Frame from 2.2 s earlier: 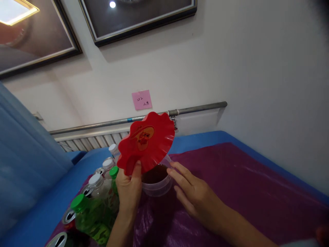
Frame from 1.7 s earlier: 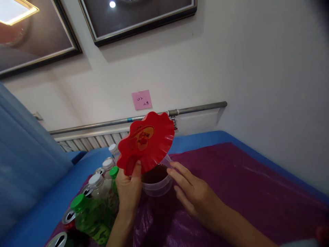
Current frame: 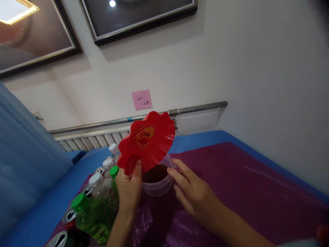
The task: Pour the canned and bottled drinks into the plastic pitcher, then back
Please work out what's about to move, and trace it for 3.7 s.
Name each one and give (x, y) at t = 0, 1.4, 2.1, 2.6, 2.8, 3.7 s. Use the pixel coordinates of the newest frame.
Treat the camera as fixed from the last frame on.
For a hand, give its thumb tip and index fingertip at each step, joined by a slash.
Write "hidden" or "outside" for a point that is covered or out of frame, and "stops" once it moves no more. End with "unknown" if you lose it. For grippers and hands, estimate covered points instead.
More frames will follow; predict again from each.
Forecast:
red scalloped plastic plate: (146, 141) (147, 142) (148, 142) (147, 142) (142, 143) (186, 175)
left hand: (139, 159)/(135, 154) (139, 158)/(136, 155) (139, 158)/(136, 153) (138, 158)/(134, 153) (132, 156)/(128, 152) (145, 175)/(142, 163)
right hand: (182, 183)/(168, 170) (182, 183)/(169, 170) (182, 183)/(169, 170) (182, 183)/(168, 170) (182, 183)/(168, 170) (236, 150)/(212, 137)

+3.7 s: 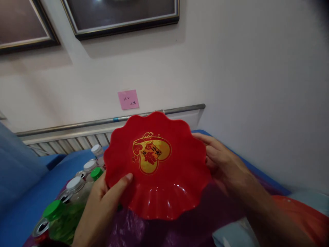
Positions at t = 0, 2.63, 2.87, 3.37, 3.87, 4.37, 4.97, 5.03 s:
red scalloped plastic plate: (156, 165) hidden hidden (209, 244) stops
orange pitcher lid: (298, 218) (311, 229) (307, 227) outside outside (154, 167) stops
right hand: (203, 145)/(188, 134) outside/(285, 231) outside/(295, 246) outside unknown

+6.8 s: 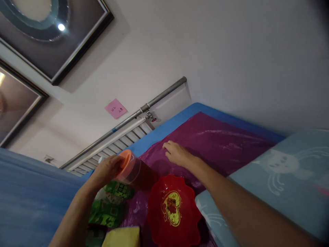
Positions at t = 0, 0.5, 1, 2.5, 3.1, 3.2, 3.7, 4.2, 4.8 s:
left hand: (120, 166)/(125, 164) (118, 165)/(123, 160) (128, 149)/(130, 150) (122, 182)/(126, 189) (139, 187)/(139, 189) (139, 187)/(139, 189) (132, 189)/(134, 192) (109, 191)/(121, 195) (102, 190)/(119, 196)
right hand: (168, 151)/(163, 150) (169, 152)/(165, 151) (170, 151)/(166, 151) (179, 151)/(176, 150) (179, 154)/(178, 155) (179, 155)/(177, 156) (175, 156)/(173, 156) (146, 149)/(152, 155) (154, 143)/(162, 153)

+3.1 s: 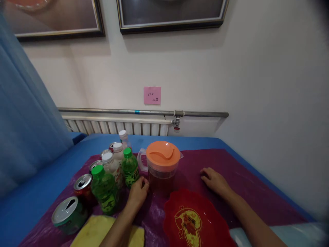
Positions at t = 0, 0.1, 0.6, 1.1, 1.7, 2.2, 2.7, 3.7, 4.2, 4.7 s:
red scalloped plastic plate: (193, 222) (193, 222) (193, 222) (193, 222) (193, 222) (193, 222) (193, 222) (195, 231) (201, 198) (200, 202)
green plastic bottle with green cap: (105, 190) (105, 190) (105, 190) (105, 190) (105, 190) (105, 190) (105, 190) (107, 189) (106, 186) (131, 194)
left hand: (147, 183)/(147, 186) (147, 183)/(147, 186) (148, 182)/(148, 188) (130, 171)/(137, 183) (127, 166)/(137, 183) (126, 138)/(136, 159) (125, 139)/(133, 167) (108, 176)/(105, 173) (97, 177)/(95, 170) (123, 183)/(120, 168)
right hand: (204, 176)/(200, 176) (203, 176)/(199, 176) (203, 176)/(199, 174) (224, 160)/(209, 167) (229, 158)/(212, 169) (262, 150)/(226, 159) (267, 151)/(233, 171) (217, 214)/(211, 210) (220, 193)/(217, 191) (216, 189)/(213, 177)

